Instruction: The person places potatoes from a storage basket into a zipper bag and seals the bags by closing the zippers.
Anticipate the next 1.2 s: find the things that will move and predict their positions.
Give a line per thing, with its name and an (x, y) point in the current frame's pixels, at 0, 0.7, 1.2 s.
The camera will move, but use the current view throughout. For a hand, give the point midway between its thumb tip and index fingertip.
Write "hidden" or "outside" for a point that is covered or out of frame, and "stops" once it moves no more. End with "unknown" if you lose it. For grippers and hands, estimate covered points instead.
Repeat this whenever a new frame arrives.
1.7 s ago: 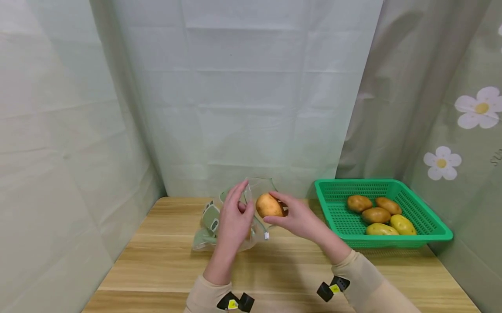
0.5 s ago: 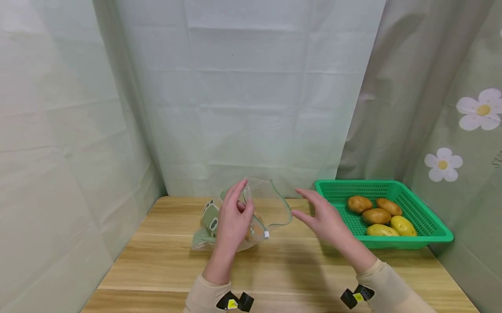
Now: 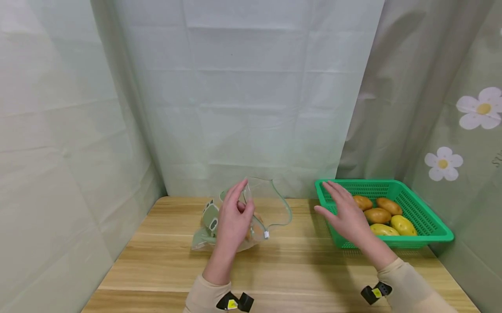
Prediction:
right hand: (312, 196) (338, 193) (352, 191)

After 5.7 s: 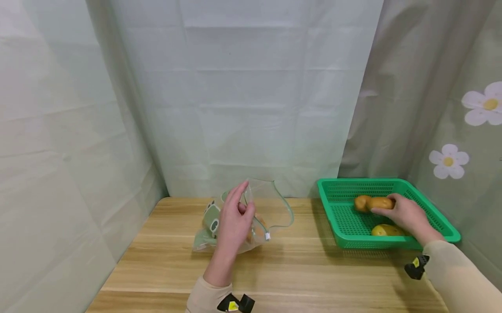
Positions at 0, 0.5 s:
plump brown potato: (380, 204) (368, 194)
right hand: (373, 205) (359, 192)

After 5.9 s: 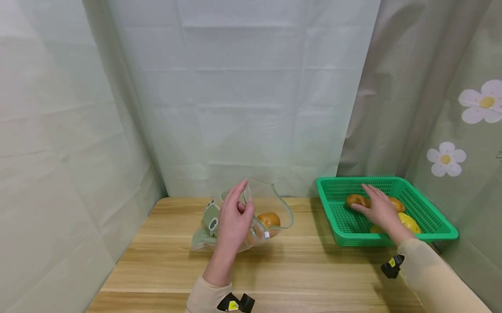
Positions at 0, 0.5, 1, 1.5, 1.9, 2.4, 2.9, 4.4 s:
brown speckled potato: (358, 202) (358, 202) (358, 202) (358, 203) (356, 204) (355, 206) (354, 208) (320, 191)
right hand: (350, 195) (350, 197) (347, 201) (346, 205) (347, 204) (345, 207) (344, 208) (311, 191)

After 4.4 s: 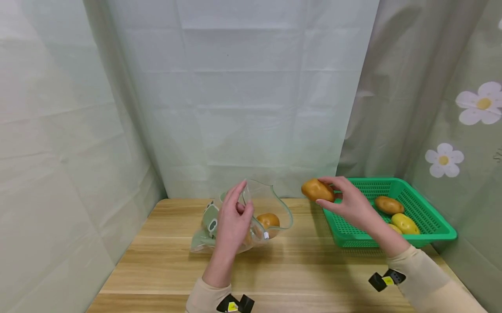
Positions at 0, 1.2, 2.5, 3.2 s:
brown speckled potato: (318, 191) (270, 206) (257, 209) (254, 211)
left hand: (240, 191) (239, 191) (238, 190) (236, 180)
right hand: (310, 192) (259, 206) (259, 212) (293, 200)

